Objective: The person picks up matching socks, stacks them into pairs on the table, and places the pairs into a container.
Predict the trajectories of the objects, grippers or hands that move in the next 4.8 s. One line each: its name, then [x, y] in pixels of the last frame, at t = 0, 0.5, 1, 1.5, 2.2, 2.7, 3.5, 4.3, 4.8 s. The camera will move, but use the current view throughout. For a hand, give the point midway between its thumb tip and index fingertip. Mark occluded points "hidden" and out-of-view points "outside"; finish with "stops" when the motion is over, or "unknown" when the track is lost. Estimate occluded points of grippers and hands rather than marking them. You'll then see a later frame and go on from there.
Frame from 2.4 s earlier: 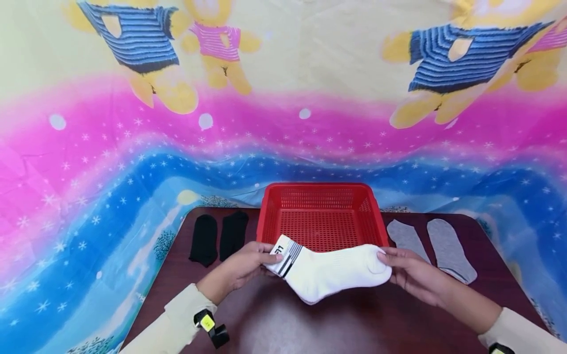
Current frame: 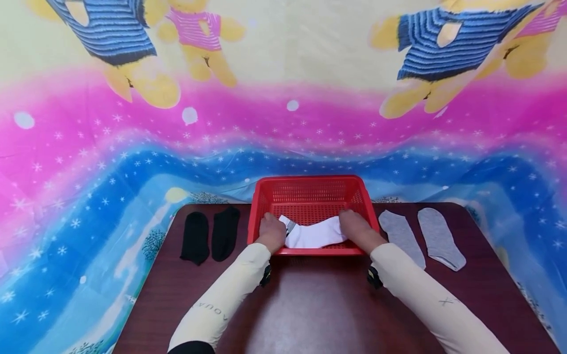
gray ankle sock: [402, 236] [402, 236] [402, 236] [402, 236] [389, 238] [388, 250] [372, 284] [356, 289] [332, 294]
left hand: [278, 232] [283, 221] [273, 234] [264, 254] [264, 254] [264, 255] [265, 255] [268, 254] [293, 284]
right hand: [345, 229] [346, 229] [371, 218] [411, 270] [414, 272] [408, 282] [358, 302] [324, 293] [364, 284]

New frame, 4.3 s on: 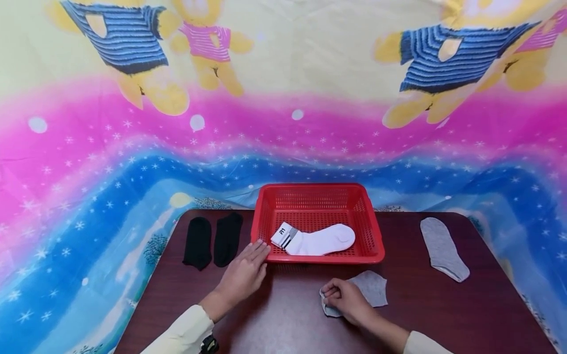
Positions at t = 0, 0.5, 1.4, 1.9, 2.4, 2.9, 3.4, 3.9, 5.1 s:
gray ankle sock: [360, 290] [343, 293] [356, 296] [347, 295] [331, 302] [313, 302] stops
left hand: [272, 259] [296, 290] [329, 296] [326, 299] [308, 296] [293, 299] [290, 297] [294, 297] [298, 308]
right hand: [326, 299] [367, 291] [383, 287] [382, 293] [363, 299] [351, 304] [349, 302] [348, 305] [342, 310]

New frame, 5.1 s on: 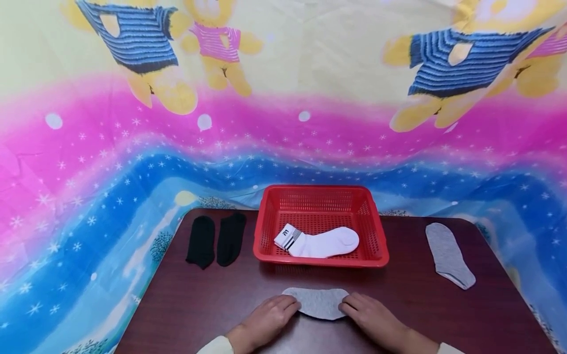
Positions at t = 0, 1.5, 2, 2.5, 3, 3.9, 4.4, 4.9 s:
gray ankle sock: [318, 302] [324, 311] stops
right hand: [345, 313] [354, 304] [354, 304] [355, 303] [356, 304] [407, 288] [396, 292] [359, 312]

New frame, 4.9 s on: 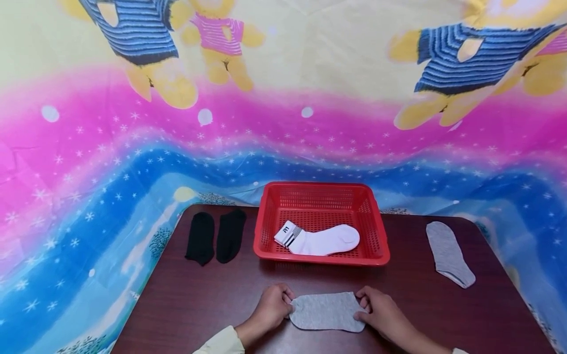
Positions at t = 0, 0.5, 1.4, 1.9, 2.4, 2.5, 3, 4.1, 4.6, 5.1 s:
gray ankle sock: [327, 311] [328, 313] [327, 300] [322, 299] [338, 300] [340, 303] [339, 307] [325, 296] stops
left hand: [294, 309] [294, 307] [335, 309] [326, 298] [338, 296] [341, 299] [329, 296] [297, 294] [291, 295] [291, 290]
right hand: [359, 310] [362, 317] [338, 304] [333, 296] [344, 287] [344, 292] [350, 308] [355, 288] stops

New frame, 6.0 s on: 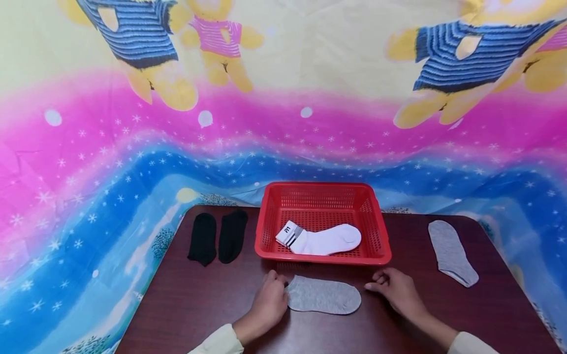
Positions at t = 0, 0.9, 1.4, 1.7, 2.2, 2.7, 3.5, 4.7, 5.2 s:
gray ankle sock: [452, 254] [448, 248] [446, 247] [448, 253] [436, 278] [415, 291] [405, 303] [410, 299] [413, 299]
left hand: [290, 290] [275, 257] [275, 257] [275, 256] [275, 255] [275, 256] [311, 258] [392, 307] [395, 310]
right hand: [375, 284] [455, 270] [454, 271] [452, 278] [428, 299] [402, 313] [412, 286] [430, 277] [432, 278]

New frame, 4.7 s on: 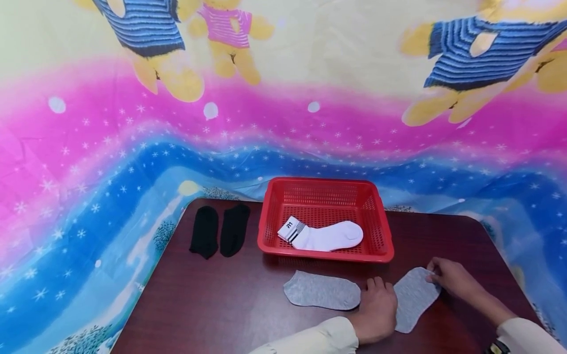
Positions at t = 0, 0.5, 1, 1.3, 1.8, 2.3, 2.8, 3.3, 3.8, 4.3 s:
gray ankle sock: [413, 297] [415, 297] [417, 294] [414, 293] [403, 283] [386, 284] [358, 285] [333, 289] [324, 291] [325, 291]
left hand: [394, 305] [397, 307] [404, 303] [404, 291] [391, 286] [364, 282] [333, 279] [307, 279] [299, 280] [298, 281]
right hand: [432, 276] [434, 277] [433, 278] [431, 276] [426, 270] [412, 271] [391, 281] [368, 291] [355, 299] [359, 300]

